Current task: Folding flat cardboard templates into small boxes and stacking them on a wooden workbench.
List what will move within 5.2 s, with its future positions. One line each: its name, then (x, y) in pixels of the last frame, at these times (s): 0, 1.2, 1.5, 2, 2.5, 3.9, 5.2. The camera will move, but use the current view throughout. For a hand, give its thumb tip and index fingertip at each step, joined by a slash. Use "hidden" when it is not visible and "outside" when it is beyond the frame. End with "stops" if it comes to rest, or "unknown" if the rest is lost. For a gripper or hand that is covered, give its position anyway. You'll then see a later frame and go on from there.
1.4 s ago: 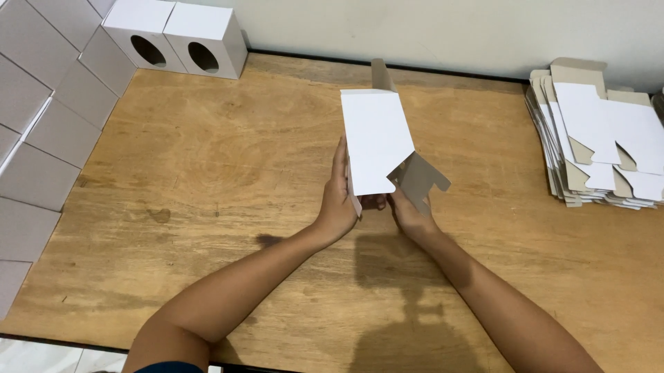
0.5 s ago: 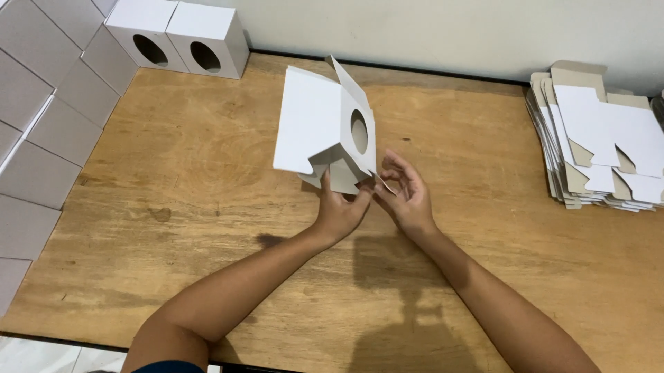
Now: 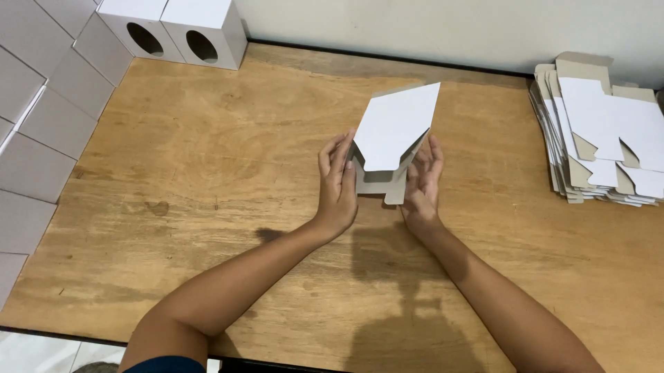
left hand: (346, 163)/(352, 129) (344, 162)/(362, 164) (349, 187)/(363, 136) (351, 174)/(366, 141) (354, 150)/(310, 147) (353, 155)/(362, 160) (363, 165)/(357, 145)
right hand: (400, 185)/(431, 138) (428, 152)/(427, 148) (429, 150)/(428, 155) (441, 148)/(441, 146) (415, 159)/(419, 148) (398, 174)/(423, 155) (431, 215)/(437, 196)

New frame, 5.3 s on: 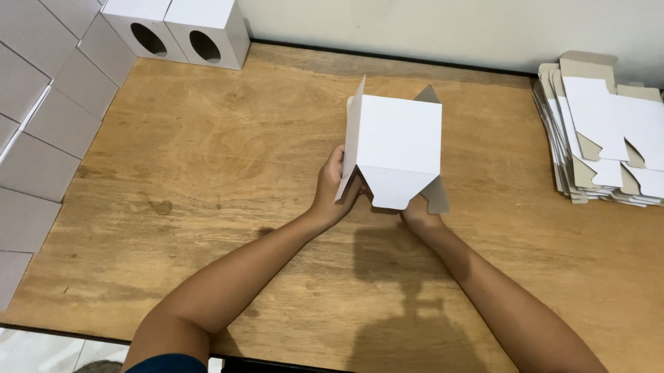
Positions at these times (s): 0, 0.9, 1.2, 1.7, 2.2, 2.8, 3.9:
white cardboard box with oval window: (396, 146) (394, 136) (372, 127) (368, 135) (375, 128) (385, 119) (391, 120)
left hand: (367, 168)/(362, 147) (365, 159)/(329, 125) (351, 152)/(310, 125) (351, 153)/(334, 125) (357, 162)/(340, 119) (370, 178)/(370, 137) (374, 181)/(367, 143)
right hand: (436, 217)/(441, 197) (416, 167)/(413, 151) (392, 174)/(423, 148) (363, 195)/(396, 144) (419, 162)/(410, 168) (415, 174)/(421, 158) (399, 169)/(424, 147)

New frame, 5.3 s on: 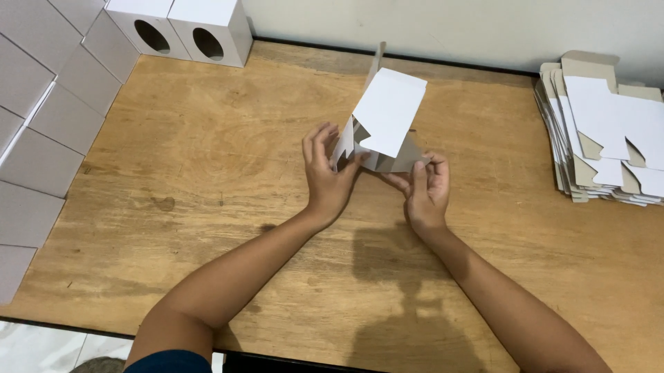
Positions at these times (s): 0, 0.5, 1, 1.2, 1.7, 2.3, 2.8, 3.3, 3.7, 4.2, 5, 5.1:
white cardboard box with oval window: (385, 121) (383, 106) (385, 119) (379, 119) (402, 129) (397, 127) (393, 128) (390, 126) (395, 128) (377, 118) (371, 134) (376, 132)
left hand: (371, 154)/(337, 128) (354, 153)/(326, 129) (361, 151)/(333, 123) (360, 153)/(327, 111) (377, 172)/(369, 131) (373, 163)/(366, 128) (385, 173)/(367, 135) (358, 160)/(357, 129) (383, 183)/(361, 126) (394, 187)/(365, 136) (377, 191)/(372, 144) (375, 189)/(363, 135)
right hand: (423, 162)/(425, 156) (423, 163)/(423, 156) (428, 164)/(429, 155) (407, 168)/(416, 153) (395, 169)/(393, 192) (392, 164)/(387, 185) (392, 170)/(410, 148) (403, 164)/(389, 181) (402, 175)/(401, 182) (410, 165)/(422, 146) (419, 167)/(428, 160) (428, 164)/(436, 160)

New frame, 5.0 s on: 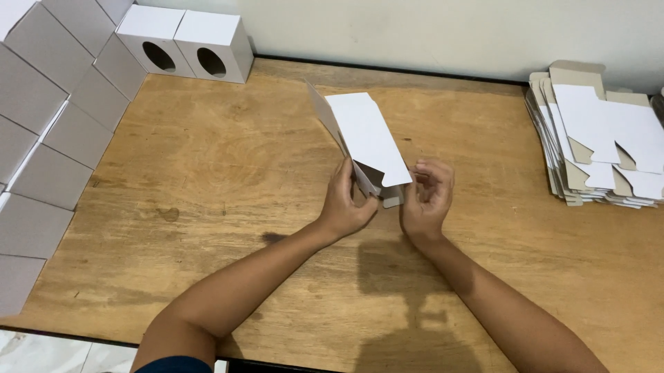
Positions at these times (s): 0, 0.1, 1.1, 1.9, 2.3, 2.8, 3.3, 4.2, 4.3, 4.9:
left hand: (372, 198)/(366, 153) (371, 196)/(358, 144) (378, 186)/(353, 147) (374, 182)/(351, 154) (373, 185)/(356, 146) (381, 184)/(344, 142) (378, 184)/(350, 141) stops
right hand: (412, 173)/(421, 167) (421, 170)/(428, 167) (425, 173)/(418, 186) (408, 179)/(427, 167) (412, 172)/(409, 175) (423, 177)/(408, 177) (390, 178)/(414, 169) (388, 179)/(414, 164) (387, 179)/(413, 164) (387, 178)/(410, 168)

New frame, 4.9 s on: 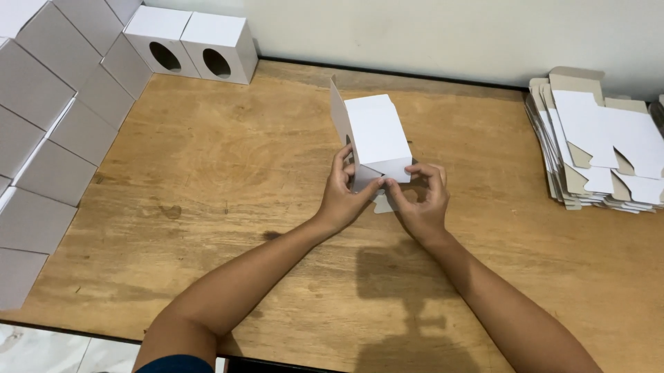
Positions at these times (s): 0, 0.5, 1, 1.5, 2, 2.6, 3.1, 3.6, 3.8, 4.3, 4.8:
left hand: (383, 185)/(354, 144) (383, 186)/(354, 144) (376, 185)/(353, 146) (375, 183)/(354, 144) (375, 180)/(363, 153) (373, 171)/(359, 150) (367, 166)/(350, 141) (373, 173)/(358, 137) (370, 173)/(357, 139) (371, 171)/(361, 162) (374, 175)/(363, 170)
right hand: (389, 180)/(411, 170) (389, 181)/(409, 173) (389, 180)/(407, 177) (387, 180)/(400, 179) (390, 178)/(396, 179) (386, 187)/(384, 180) (386, 192)/(378, 176) (393, 182)/(390, 173) (384, 191)/(387, 177) (382, 190)/(384, 188) (385, 180)/(392, 178)

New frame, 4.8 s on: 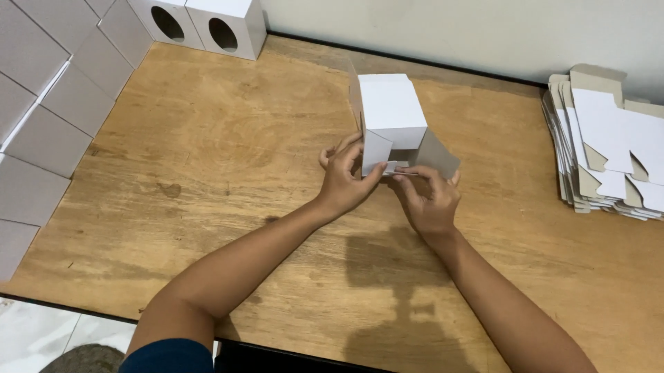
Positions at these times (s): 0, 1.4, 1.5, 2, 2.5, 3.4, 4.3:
left hand: (385, 164)/(374, 159) (387, 173)/(378, 169) (385, 172)/(377, 167) (386, 171)/(378, 165) (388, 169)/(374, 164) (387, 170)/(378, 163) (392, 173)/(383, 169)
right hand: (396, 171)/(404, 169) (409, 168)/(414, 168) (416, 168)/(412, 168) (416, 162)/(413, 157) (408, 167)/(403, 165) (402, 174)/(418, 172) (387, 182)/(413, 160)

